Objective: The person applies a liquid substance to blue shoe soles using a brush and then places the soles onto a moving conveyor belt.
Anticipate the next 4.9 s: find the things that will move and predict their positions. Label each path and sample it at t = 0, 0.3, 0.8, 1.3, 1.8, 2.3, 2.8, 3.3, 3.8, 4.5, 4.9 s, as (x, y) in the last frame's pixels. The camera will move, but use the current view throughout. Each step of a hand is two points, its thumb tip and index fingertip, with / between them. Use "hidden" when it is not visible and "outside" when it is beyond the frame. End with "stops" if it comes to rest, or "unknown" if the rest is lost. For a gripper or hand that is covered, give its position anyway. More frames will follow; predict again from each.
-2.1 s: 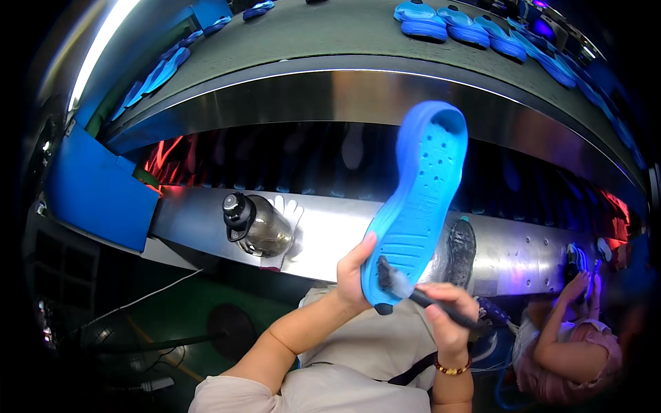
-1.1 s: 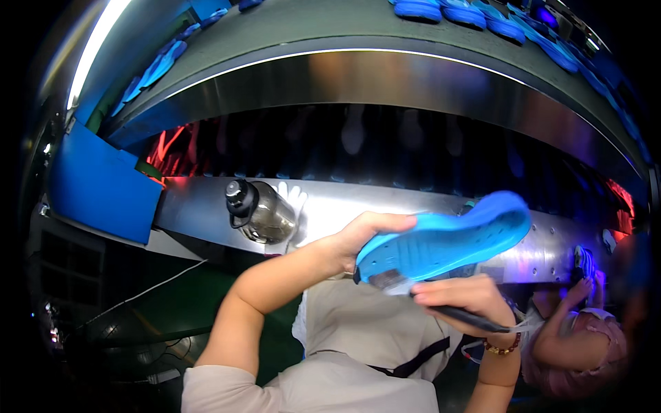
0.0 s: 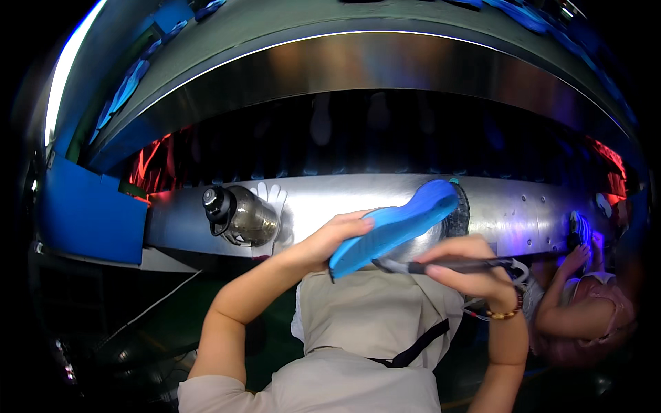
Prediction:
black-handled glue brush: (439, 267) (427, 213) (446, 194) (408, 256) (477, 238) (485, 256) (485, 255) (435, 232) (405, 289) (419, 302) (435, 271)
blue shoe sole: (395, 229) (396, 219) (381, 209) (364, 198) (137, 61) (134, 82) stops
blue shoe sole: outside outside outside outside outside outside (305, 39) (379, 237) (364, 222) (369, 218) (342, 192)
left hand: (374, 220)/(388, 220) (384, 219)/(393, 208) (357, 216)/(369, 203) (329, 197)/(356, 196) (126, 108)/(141, 73) (341, 2)/outside (270, 90)/(282, 75) (339, 215)/(397, 225) (323, 204)/(378, 208) (312, 202)/(399, 203) (279, 189)/(368, 171)
right hand: (429, 271)/(423, 261) (406, 212)/(407, 226) (438, 179)/(431, 193) (423, 244)/(408, 246) (499, 243)/(480, 233) (468, 249)/(484, 237) (479, 259)/(487, 241) (436, 234)/(434, 221) (394, 290)/(391, 278) (418, 307)/(413, 292) (426, 282)/(428, 264)

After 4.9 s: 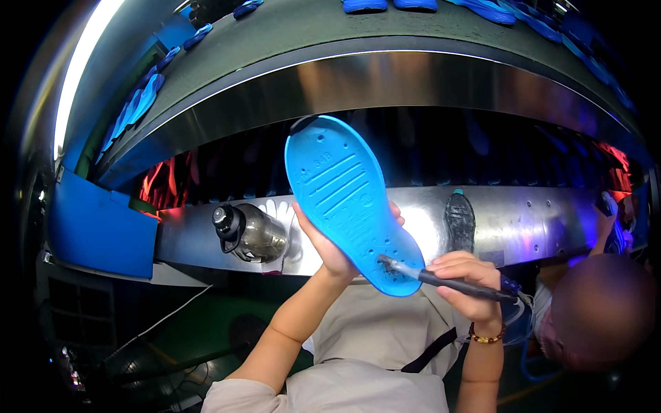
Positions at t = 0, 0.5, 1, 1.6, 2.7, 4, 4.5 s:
black-handled glue brush: (442, 281) (419, 282) (439, 299) (459, 272) (419, 316) (430, 284) (428, 321)
blue shoe sole: (349, 206) (405, 183) (424, 242) (397, 247) (356, 222) (411, 174) (432, 247)
left hand: (288, 205)/(374, 185) (340, 207)/(393, 196) (378, 231)/(409, 236) (354, 224)/(383, 238) (304, 191)/(370, 184) (351, 199)/(391, 191) (403, 223)/(420, 235)
right hand: (433, 293)/(435, 274) (412, 290)/(411, 270) (431, 314)/(424, 301) (453, 279)/(447, 264) (412, 319)/(406, 305) (423, 290)/(422, 277) (428, 322)/(416, 317)

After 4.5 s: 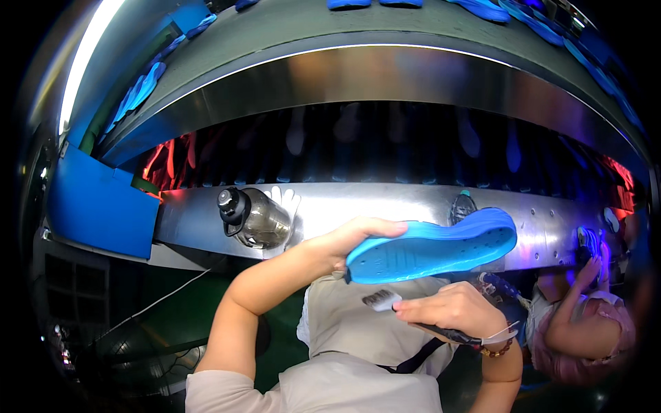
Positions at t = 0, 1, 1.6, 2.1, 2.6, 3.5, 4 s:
black-handled glue brush: (421, 321) (446, 273) (458, 218) (407, 270) (494, 255) (481, 258) (482, 258)
blue shoe sole: (432, 248) (415, 234) (414, 225) (403, 214) (271, 129) (165, 71) (165, 71)
blue shoe sole: (349, 4) (349, 4) (349, 4) (349, 4) (349, 4) outside (276, 86)
left hand: (405, 222)/(422, 234) (385, 214)/(407, 229) (393, 217)/(415, 222) (376, 210)/(398, 217) (203, 157)/(256, 130) (324, 18)/(305, 10) (227, 164)/(262, 141)
right hand: (421, 322)/(410, 316) (446, 283)/(436, 265) (451, 222)/(456, 205) (405, 272)/(409, 250) (521, 253)/(501, 243) (485, 261)/(485, 247) (487, 255)/(486, 243)

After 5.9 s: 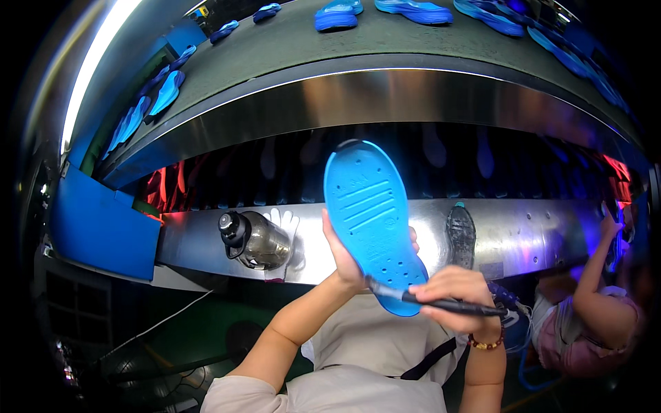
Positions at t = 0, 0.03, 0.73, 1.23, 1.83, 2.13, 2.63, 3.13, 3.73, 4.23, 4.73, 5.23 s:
black-handled glue brush: (432, 300) (433, 309) (430, 298) (439, 311) (458, 282) (455, 302) (430, 319) (422, 329) (430, 294) (429, 294) (424, 341) (440, 325)
blue shoe sole: (374, 225) (371, 224) (415, 200) (426, 260) (396, 262) (362, 234) (371, 247) (353, 222) (393, 196) (406, 180) (431, 241) (407, 279)
left hand: (320, 210)/(399, 208) (317, 209)/(396, 205) (363, 225)/(407, 219) (390, 247)/(415, 259) (349, 239)/(379, 248) (317, 201)/(371, 205) (322, 205)/(388, 209) (292, 191)/(371, 185) (350, 221)/(391, 212) (349, 200)/(395, 198) (392, 219)/(423, 231) (404, 252)/(412, 266)
right hand: (424, 310)/(421, 295) (426, 313)/(423, 299) (431, 306)/(429, 290) (433, 330)/(427, 318) (450, 299)/(446, 285) (449, 309)/(447, 294) (418, 320)/(416, 309) (418, 330)/(414, 317) (423, 309)/(424, 293) (422, 309)/(418, 292) (417, 341)/(410, 329) (439, 323)/(424, 317)

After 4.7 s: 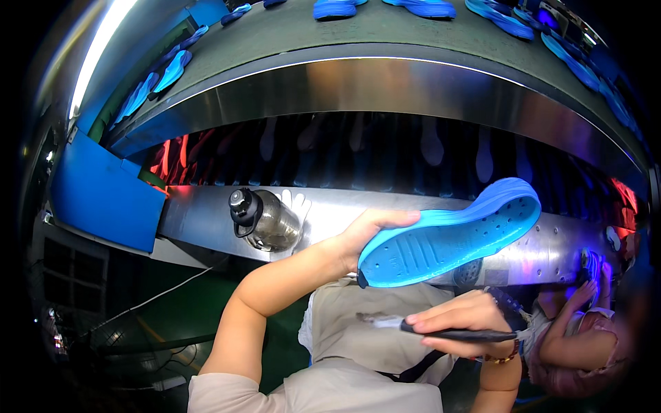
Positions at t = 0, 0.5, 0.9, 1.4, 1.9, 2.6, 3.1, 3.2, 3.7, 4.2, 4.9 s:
black-handled glue brush: (436, 331) (448, 318) (472, 291) (444, 278) (430, 279) (493, 285) (478, 279) (470, 278) (466, 273) (432, 260) (435, 246)
blue shoe sole: (449, 237) (422, 271) (421, 253) (416, 226) (396, 201) (316, 147) (194, 53) stops
blue shoe sole: (338, 8) (338, 8) (338, 8) (338, 8) (338, 8) (338, 8) (338, 8) (338, 8) (275, 66) (363, 220) (379, 227)
left hand: (417, 212)/(440, 227) (422, 245)/(425, 260) (404, 231)/(417, 244) (396, 212)/(418, 222) (389, 199)/(398, 195) (252, 158)/(309, 142) (288, 9)/(265, 5) (296, 12)/outside (236, 78)/(243, 70) (355, 241)/(375, 232) (370, 247)/(387, 239)
right hand: (429, 331)/(424, 318) (446, 316)/(434, 309) (458, 302)/(453, 285) (441, 268)/(444, 256) (425, 275)/(409, 258) (497, 276)/(504, 253) (475, 270)/(492, 250) (467, 271)/(488, 246) (464, 272)/(484, 243) (420, 261)/(406, 234) (406, 255)/(395, 232)

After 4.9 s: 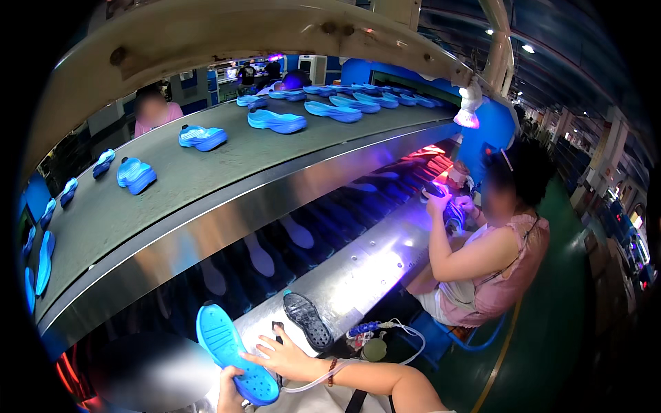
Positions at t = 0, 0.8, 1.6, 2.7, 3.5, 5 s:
black-handled glue brush: (279, 339) (303, 331) (275, 311) (291, 368) (304, 371) (305, 353)
blue shoe sole: (236, 354) (212, 347) (270, 350) (243, 351) (213, 340) (262, 362)
left hand: (239, 372)/(247, 359) (178, 354)/(208, 340) (226, 349)/(268, 332) (197, 354)/(245, 331) (166, 349)/(210, 318) (216, 361)/(243, 361)
right hand: (267, 360)/(242, 351) (294, 338)/(289, 329) (266, 314)/(263, 308) (289, 371)/(276, 364) (301, 375)/(290, 369) (313, 367)/(300, 361)

